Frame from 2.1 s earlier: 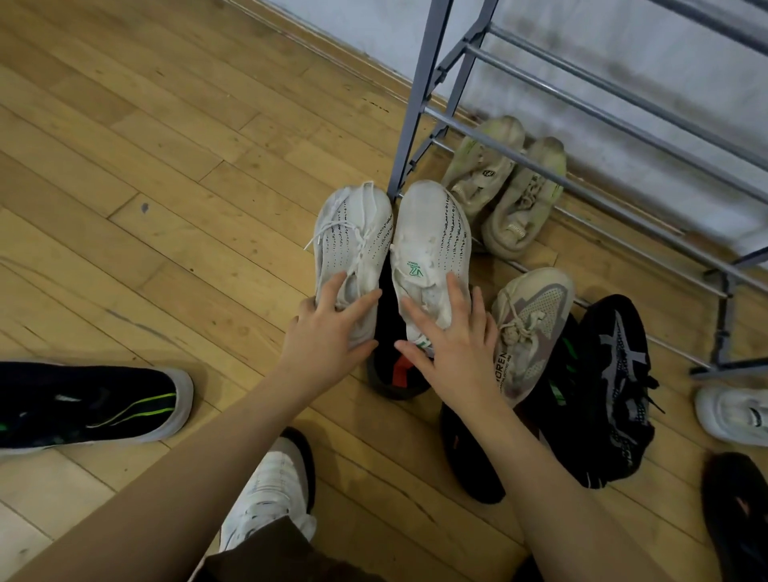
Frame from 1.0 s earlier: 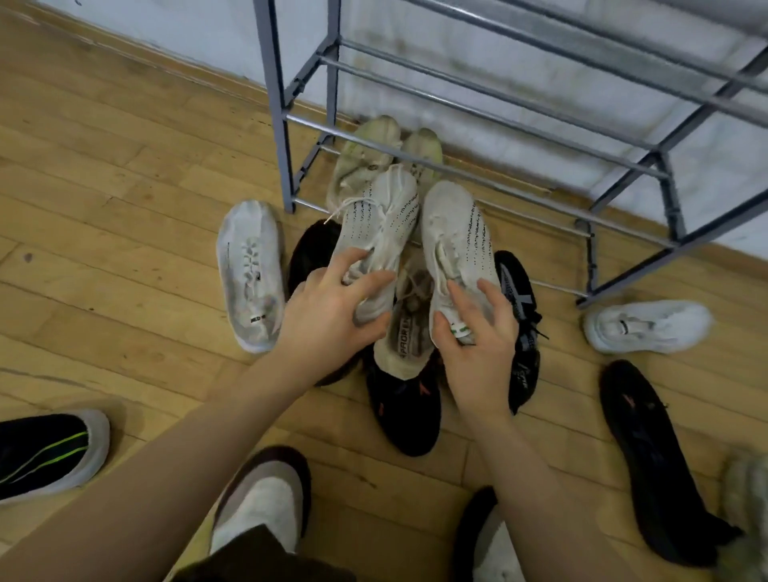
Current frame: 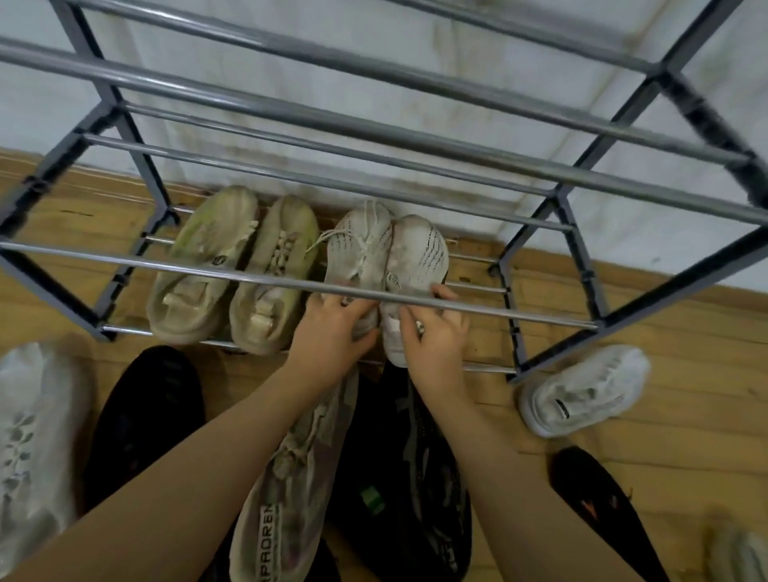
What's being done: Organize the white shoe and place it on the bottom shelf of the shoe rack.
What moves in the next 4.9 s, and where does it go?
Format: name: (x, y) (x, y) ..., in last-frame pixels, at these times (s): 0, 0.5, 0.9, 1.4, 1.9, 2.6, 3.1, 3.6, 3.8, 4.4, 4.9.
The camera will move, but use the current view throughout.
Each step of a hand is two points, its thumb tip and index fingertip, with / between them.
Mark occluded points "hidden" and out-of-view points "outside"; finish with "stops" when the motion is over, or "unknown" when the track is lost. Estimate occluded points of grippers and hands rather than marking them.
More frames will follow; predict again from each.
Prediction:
white knit sneaker with green stripes and loose lace: (358, 262) (365, 269) (367, 267) (368, 274) (368, 274) (367, 265) (369, 269) (363, 281) stops
white knit sneaker with green stripes: (414, 278) (421, 286) (422, 280) (424, 292) (424, 292) (425, 291) (426, 288) (422, 294) stops
black sneaker with gray crossed stripes: (432, 480) (432, 480) (432, 480) (418, 465) (426, 554) (429, 548) stops
beige sneaker with gray panels: (294, 480) (294, 480) (294, 480) (300, 478) (280, 570) (294, 540) stops
left hand: (373, 330)/(374, 291) (373, 341)/(378, 291) (373, 355)/(365, 289) (362, 418)/(344, 349) (354, 473)/(337, 402) (376, 335)/(370, 303) (385, 316)/(379, 310) (383, 363)/(380, 300) (376, 358)/(377, 308) (367, 369)/(366, 320) (467, 422)/(469, 380)
right hand: (401, 308)/(396, 304) (390, 338)/(403, 300) (393, 331)/(413, 296) (380, 410)/(425, 351) (383, 479)/(401, 428) (402, 352)/(423, 311) (410, 343)/(425, 305) (392, 359)/(418, 315) (398, 357)/(413, 315) (408, 363)/(428, 320) (537, 411)/(535, 371)

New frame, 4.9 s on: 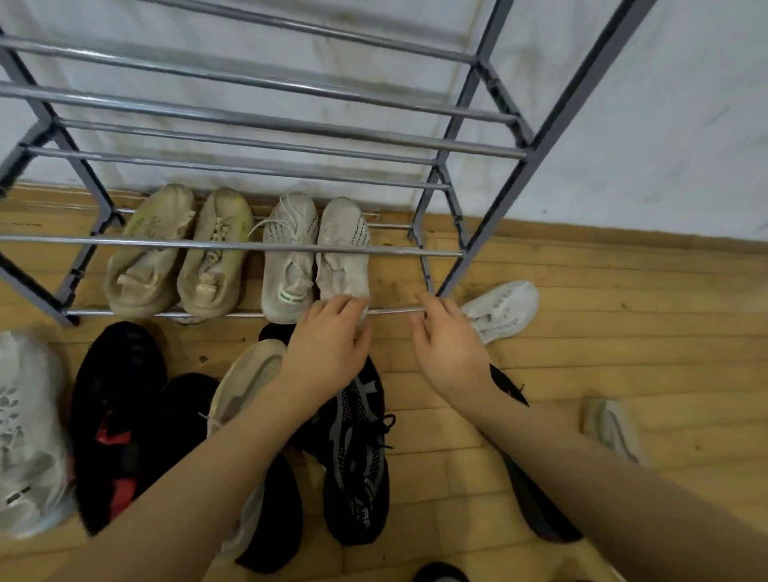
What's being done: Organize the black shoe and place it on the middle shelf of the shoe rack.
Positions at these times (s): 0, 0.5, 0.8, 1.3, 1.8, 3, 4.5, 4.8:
white sneaker with black tongue label: (499, 312) (499, 312) (493, 316) (483, 323) (439, 342) (259, 379) (252, 370) (252, 370)
white sneaker with black tongue label: (31, 432) (31, 432) (31, 432) (31, 432) (31, 432) (31, 432) outside (18, 406)
left hand: (365, 329)/(366, 301) (457, 351)/(463, 318) (464, 354)/(469, 311) (449, 360)/(462, 321) (402, 404)/(407, 356) (219, 489)/(200, 429) outside outside
right hand: (413, 313)/(415, 289) (483, 344)/(492, 328) (486, 334)/(497, 317) (470, 342)/(482, 314) (410, 379)/(419, 344) (231, 449)/(242, 395) outside (12, 413)/(19, 365)

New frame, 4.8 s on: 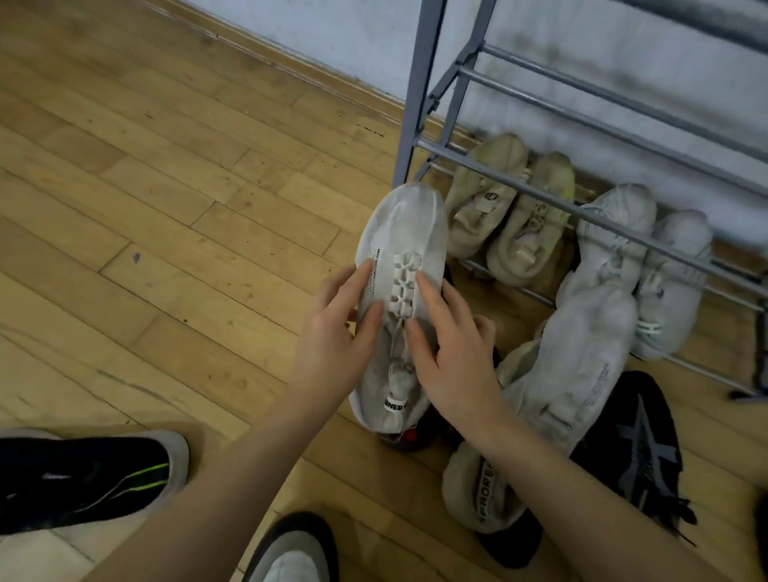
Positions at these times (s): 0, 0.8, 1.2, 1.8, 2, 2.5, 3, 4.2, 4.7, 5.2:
white sneaker with black tongue label: (574, 372) (575, 376) (582, 383) (554, 380) (533, 358) (595, 299) (654, 174) (629, 129) (622, 150) (622, 150)
white sneaker with black tongue label: (398, 306) (476, 368) (471, 362) (457, 368) (419, 352) (443, 291) (542, 146) (551, 97) (536, 124) (536, 124)
left hand: (381, 302)/(371, 257) (479, 420)/(472, 353) (468, 458)/(482, 380) (472, 453)/(471, 397) (443, 446)/(438, 388) (480, 392)/(476, 323) (558, 210)/(563, 171) (552, 166)/(559, 142) (484, 205)/(482, 159) (160, 353)/(153, 311)
right hand: (411, 315)/(416, 272) (497, 428)/(526, 374) (514, 443)/(535, 390) (500, 467)/(514, 409) (479, 461)/(490, 389) (541, 418)/(555, 316) (607, 210)/(633, 154) (578, 182)/(593, 139) (546, 210)/(545, 178) (225, 320)/(227, 295)

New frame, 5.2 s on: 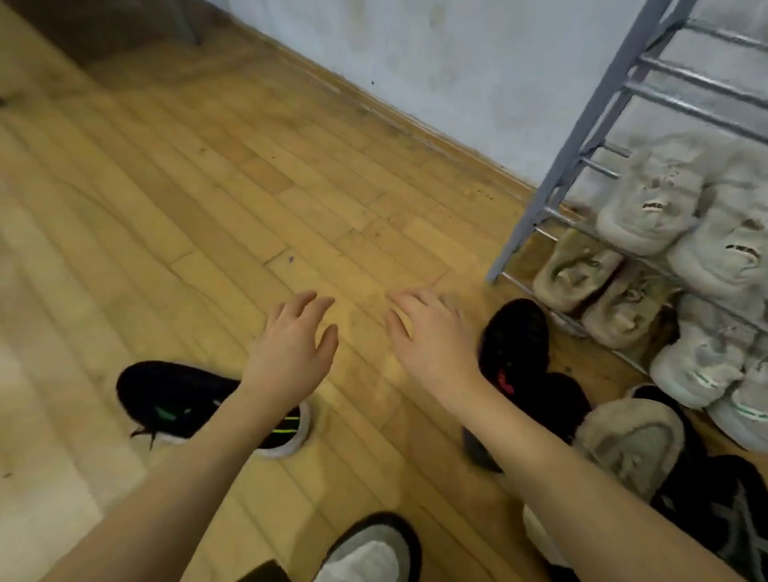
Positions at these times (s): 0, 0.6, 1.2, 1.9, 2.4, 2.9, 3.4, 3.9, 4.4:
black sneaker with green stripes: (204, 406) (233, 418) (316, 376) (362, 345) (512, 377) (535, 397) (540, 383) stops
black sneaker with gray crossed stripes: (734, 516) (734, 516) (734, 516) (734, 516) (734, 516) (734, 516) (725, 574) (745, 577) outside
left hand: (333, 324)/(330, 295) (200, 421)/(157, 402) (268, 353)/(253, 324) (333, 342)/(327, 311) (508, 350)/(510, 319) (560, 386)/(553, 359) (679, 487)/(680, 460) (727, 493)/(744, 467) outside
right hand: (387, 309)/(384, 293) (232, 403)/(227, 378) (299, 368)/(306, 335) (365, 347)/(369, 311) (537, 379)/(553, 344) (579, 415)/(575, 385) (709, 506)/(743, 484) (713, 528)/(767, 495) outside

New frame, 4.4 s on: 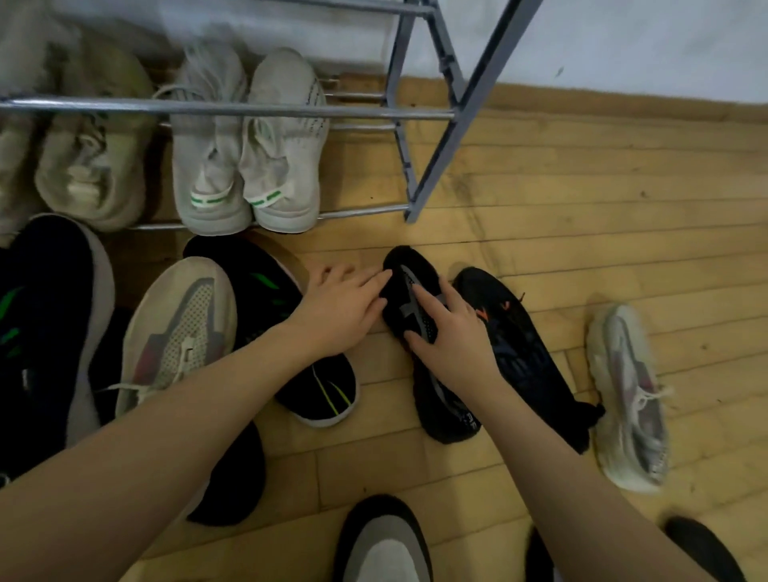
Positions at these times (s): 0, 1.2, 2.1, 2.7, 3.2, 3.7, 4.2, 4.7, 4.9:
black sneaker with green stripes: (50, 342) (50, 342) (50, 342) (51, 350) (32, 362) outside outside (142, 180) (169, 94)
black sneaker with green stripes: (274, 324) (304, 328) (148, 326) (122, 345) (101, 350) (25, 398) outside (327, 220) (345, 119)
left hand: (385, 296)/(392, 265) (274, 349)/(269, 307) (115, 337)/(126, 283) (80, 470)/(52, 385) (40, 488)/(40, 415) outside outside (141, 369)/(136, 292) (182, 247)/(180, 179)
right hand: (402, 330)/(415, 279) (307, 384)/(314, 335) (121, 411)/(126, 343) (133, 482)/(103, 412) (76, 493)/(42, 415) outside outside (248, 390)/(262, 275) (275, 266)/(282, 160)

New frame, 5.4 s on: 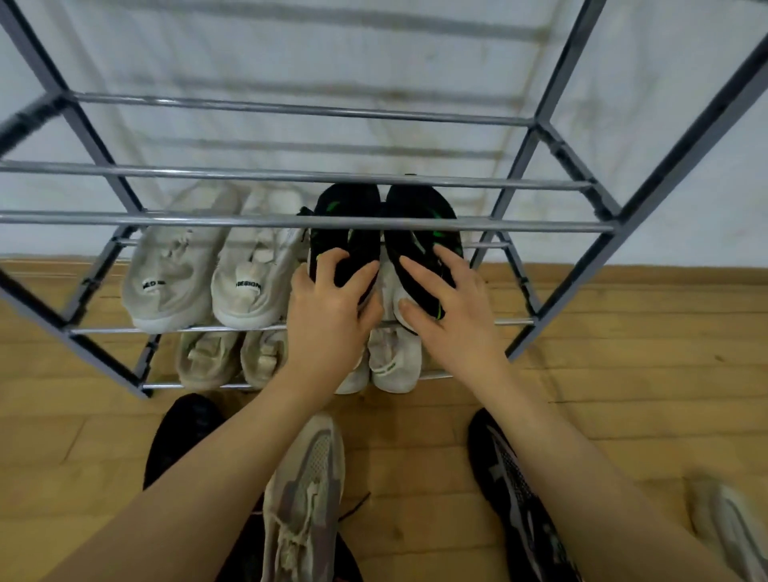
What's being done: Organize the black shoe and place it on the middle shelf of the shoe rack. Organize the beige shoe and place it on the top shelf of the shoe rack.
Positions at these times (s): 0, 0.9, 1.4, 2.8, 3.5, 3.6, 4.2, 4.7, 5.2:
black sneaker with green stripes: (346, 240) (349, 245) (346, 248) hidden hidden (347, 257) stops
black sneaker with green stripes: (422, 244) (419, 247) (415, 249) (419, 266) stops
black sneaker with gray crossed stripes: (516, 498) (516, 498) (516, 498) (516, 498) (516, 498) (516, 498) (516, 498) (516, 498) (492, 463)
black sneaker with orange V marks: (622, 514) (622, 514) (622, 514) (594, 528) (606, 493) (595, 482) (424, 518) (410, 524) (421, 543)
left hand: (373, 289)/(367, 266) (376, 307)/(369, 280) (369, 316)/(362, 290) (574, 480)/(562, 430) (577, 441)/(580, 408) (561, 429)/(564, 393) (378, 468)/(372, 423) (368, 481)/(366, 447) (513, 527)/(517, 481)
right hand: (400, 297)/(402, 255) (404, 292)/(404, 264) (394, 301)/(393, 272) (600, 505)/(624, 469) (590, 506)/(599, 461) (579, 495)/(587, 452) (394, 527)/(409, 465) (381, 518)/(402, 458) (547, 544)/(549, 505)

